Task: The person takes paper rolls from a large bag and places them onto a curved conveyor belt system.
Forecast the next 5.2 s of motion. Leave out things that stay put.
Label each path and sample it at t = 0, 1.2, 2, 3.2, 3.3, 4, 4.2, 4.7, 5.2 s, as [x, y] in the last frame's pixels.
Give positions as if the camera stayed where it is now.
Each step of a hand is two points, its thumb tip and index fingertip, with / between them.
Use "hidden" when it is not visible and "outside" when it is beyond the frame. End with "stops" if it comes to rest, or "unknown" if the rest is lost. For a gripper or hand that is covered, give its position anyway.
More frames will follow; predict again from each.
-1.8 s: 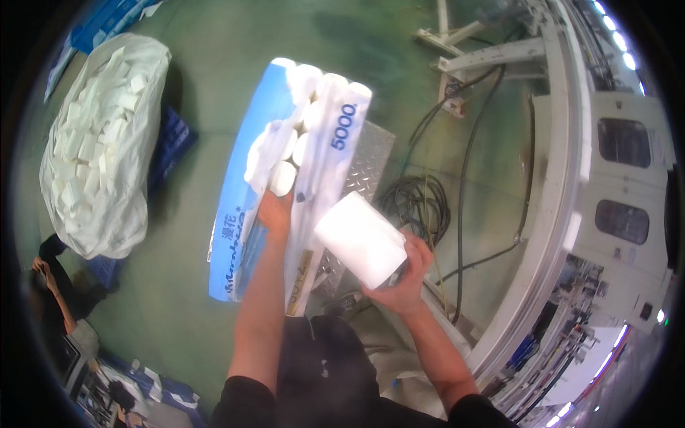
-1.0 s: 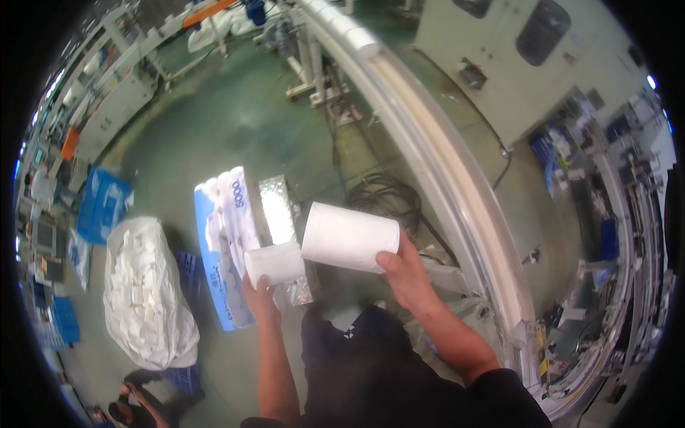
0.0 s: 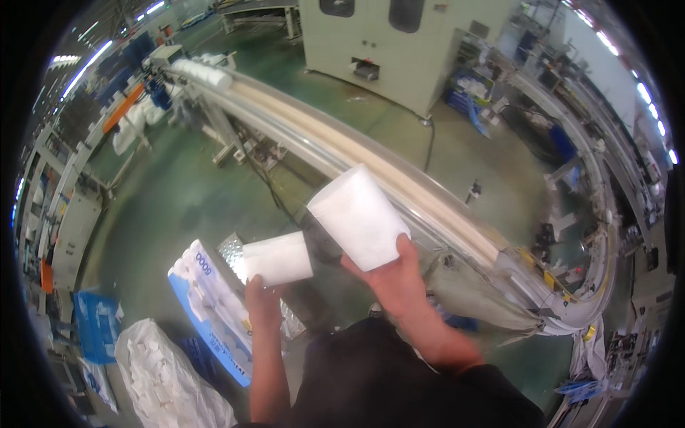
white paper roll: [359, 217] [352, 258] [358, 262] [449, 217] [444, 213] [340, 138] stops
white paper roll: [277, 259] [313, 163] [319, 171] [320, 222] [308, 232] [284, 271] [287, 270] [416, 217] [430, 194]
left hand: [255, 277]/[260, 264] [279, 203]/[266, 169] [290, 206]/[279, 177] [280, 250]/[280, 211] [265, 249]/[282, 213] [292, 244]/[335, 242] [292, 248]/[330, 240] [351, 267]/[334, 246] [293, 350]/[286, 353]
right hand: [406, 232]/[371, 222] [412, 255]/[354, 261] [420, 263]/[359, 270] [471, 213]/[458, 232] [466, 212]/[463, 224] [353, 281]/[350, 222] [352, 301]/[356, 234] [438, 226]/[432, 219] [438, 207]/[443, 202]

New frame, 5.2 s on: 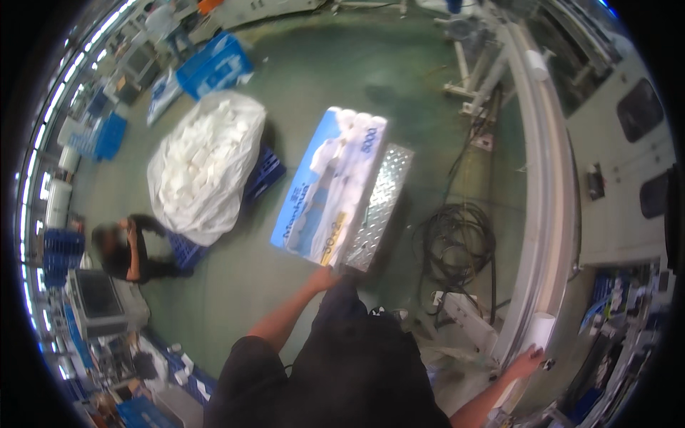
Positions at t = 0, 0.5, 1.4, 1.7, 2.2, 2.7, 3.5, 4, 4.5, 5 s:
white paper roll: hidden hidden [318, 197] [318, 197] [318, 197] [314, 198] [392, 185] [541, 297] [572, 353] [578, 367]
white paper roll: hidden hidden [322, 222] [322, 222] [322, 222] [318, 224] [326, 183] [455, 249] [480, 263] [508, 276]
blue and white Manhua plastic bag: [329, 186] [310, 174] [326, 183] [326, 184] [331, 186] [334, 181] stops
left hand: [343, 277]/[333, 269] [337, 256]/[336, 254] [344, 239]/[343, 238] [335, 235]/[337, 236] [329, 235]/[331, 240] [337, 240]/[323, 238] [326, 207]/[325, 199] [408, 229]/[417, 220] [434, 233]/[445, 231] [460, 245]/[468, 233]
right hand: [532, 344]/[536, 345] [334, 239]/[329, 233] [353, 198]/[352, 189] [347, 202]/[344, 192] [349, 226]/[348, 220] [338, 216]/[327, 207] [428, 204]/[423, 201] [529, 310]/[520, 284] [540, 355]/[547, 324] [539, 370]/[554, 344]

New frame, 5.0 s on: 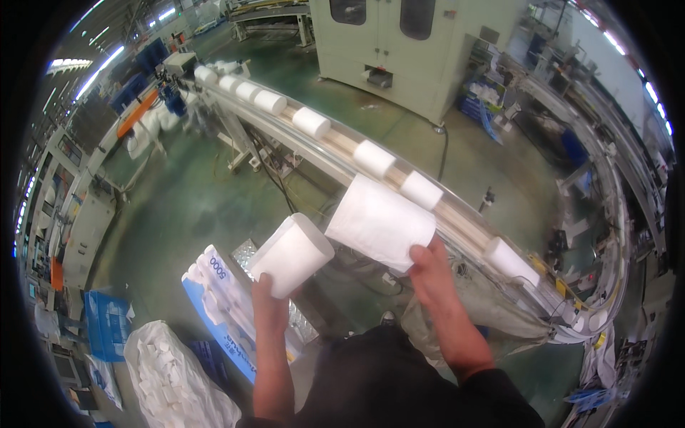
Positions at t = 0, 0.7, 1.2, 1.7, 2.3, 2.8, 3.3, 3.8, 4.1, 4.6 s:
white paper roll: [381, 224] [404, 238] [402, 242] [345, 281] [264, 296] [410, 253] [485, 225] [434, 213] [405, 180] [405, 180]
white paper roll: [290, 255] [296, 251] [288, 256] [304, 200] [197, 208] [272, 275] [305, 273] [281, 297] [301, 255] [330, 258]
left hand: [263, 275]/[272, 258] [273, 276]/[265, 252] [261, 274]/[260, 260] [274, 225]/[287, 214] [189, 248]/[205, 223] [272, 302]/[249, 283] [299, 301]/[281, 283] [284, 321]/[265, 306] [291, 280]/[274, 264] [319, 296]/[287, 241]
right hand: [408, 250]/[408, 216] [432, 263]/[428, 269] [405, 285]/[419, 260] [389, 297]/[386, 305] [330, 292]/[322, 316] [417, 272]/[427, 255] [499, 235]/[491, 234] [449, 213]/[454, 221] [409, 211]/[412, 204] [366, 286]/[364, 235]

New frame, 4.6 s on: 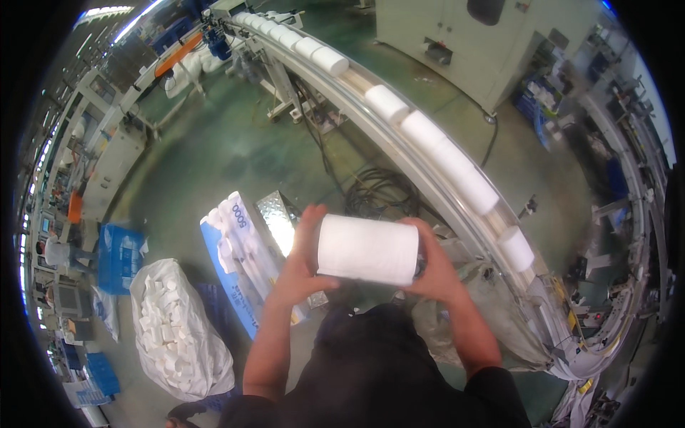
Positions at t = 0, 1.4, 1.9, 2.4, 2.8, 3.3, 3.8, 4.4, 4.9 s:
white paper roll: [367, 249] [521, 253] [470, 194] [407, 122] [378, 100] [364, 179] [377, 213] [383, 253] [390, 257]
left hand: [342, 281]/[318, 209] [336, 272]/[333, 258] [346, 276]/[344, 264] [346, 283]/[343, 274] [307, 279]/[305, 271] [289, 204]/[303, 154] [307, 245]/[318, 185] [341, 303]/[312, 200] [344, 297]/[318, 193]
right hand: [393, 276]/[404, 221] [496, 250]/[517, 227] [475, 218]/[489, 192] [409, 145]/[426, 125] [383, 125]/[408, 103] [407, 224]/[410, 197] [421, 254]/[432, 234] [439, 313]/[468, 183] [424, 293]/[456, 278]

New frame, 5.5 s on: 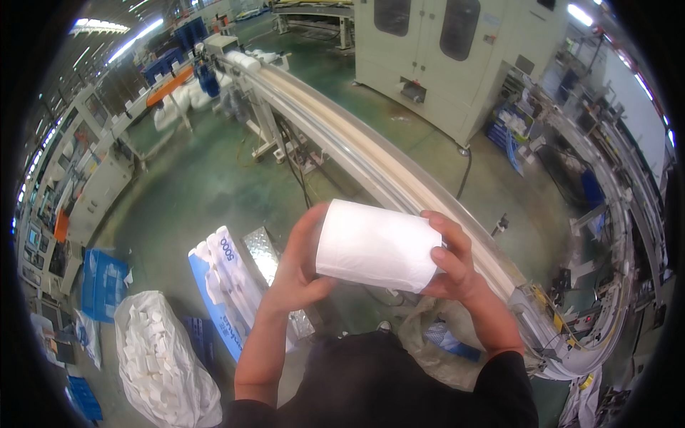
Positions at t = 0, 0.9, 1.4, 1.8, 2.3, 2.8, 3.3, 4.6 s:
white paper roll: [378, 246] [463, 221] hidden hidden hidden hidden hidden hidden
white paper roll: hidden hidden hidden [253, 296] [252, 298] [237, 300] [275, 257] [407, 244]
white paper roll: hidden hidden hidden [273, 339] [283, 337] [258, 326] [251, 304] [309, 270]
left hand: [342, 283]/[321, 204] [302, 351]/[296, 345] [290, 348]/[282, 348] [284, 344]/[280, 341] [286, 330]/[290, 345] [267, 329]/[260, 335] [240, 323]/[244, 307] [312, 296]/[270, 261]
right hand: [403, 278]/[430, 250] [474, 234]/[487, 220] [270, 329]/[263, 328] [278, 321]/[279, 321] [253, 297]/[241, 296] [252, 302]/[231, 288] [285, 266]/[287, 254] [439, 254]/[402, 251]

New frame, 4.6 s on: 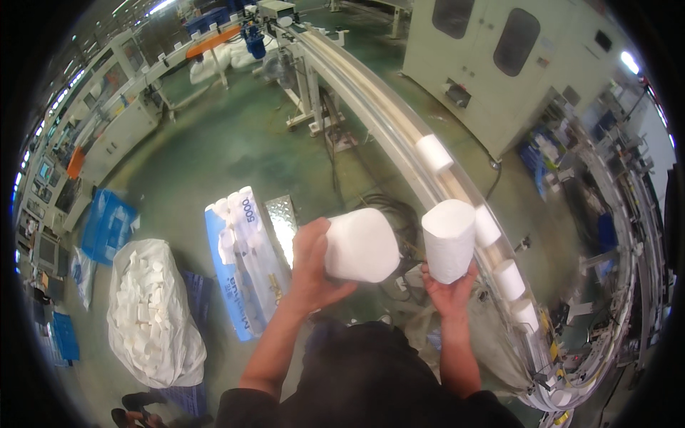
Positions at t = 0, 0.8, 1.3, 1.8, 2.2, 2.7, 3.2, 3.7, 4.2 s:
white paper roll: [448, 240] [446, 237] [415, 233] [499, 233] [485, 243] [442, 173] [442, 173] hidden hidden
white paper roll: [359, 245] [314, 215] [295, 222] [300, 267] [316, 258] [311, 247] [346, 260] [382, 262] [476, 265]
left hand: [349, 273]/[323, 228] [292, 226]/[300, 206] [273, 225]/[291, 211] [293, 267]/[297, 258] [311, 266]/[313, 255] [290, 258]/[309, 247] [322, 251]/[342, 246] [370, 283]/[367, 240] [401, 301]/[417, 257]
right hand: [476, 256]/[440, 245] [473, 252]/[440, 242] [447, 251]/[426, 240] [497, 255]/[490, 249] [497, 243]/[490, 257] [416, 234]/[418, 220] [401, 249]/[401, 227] [427, 258]/[409, 257] [489, 276]/[484, 275]

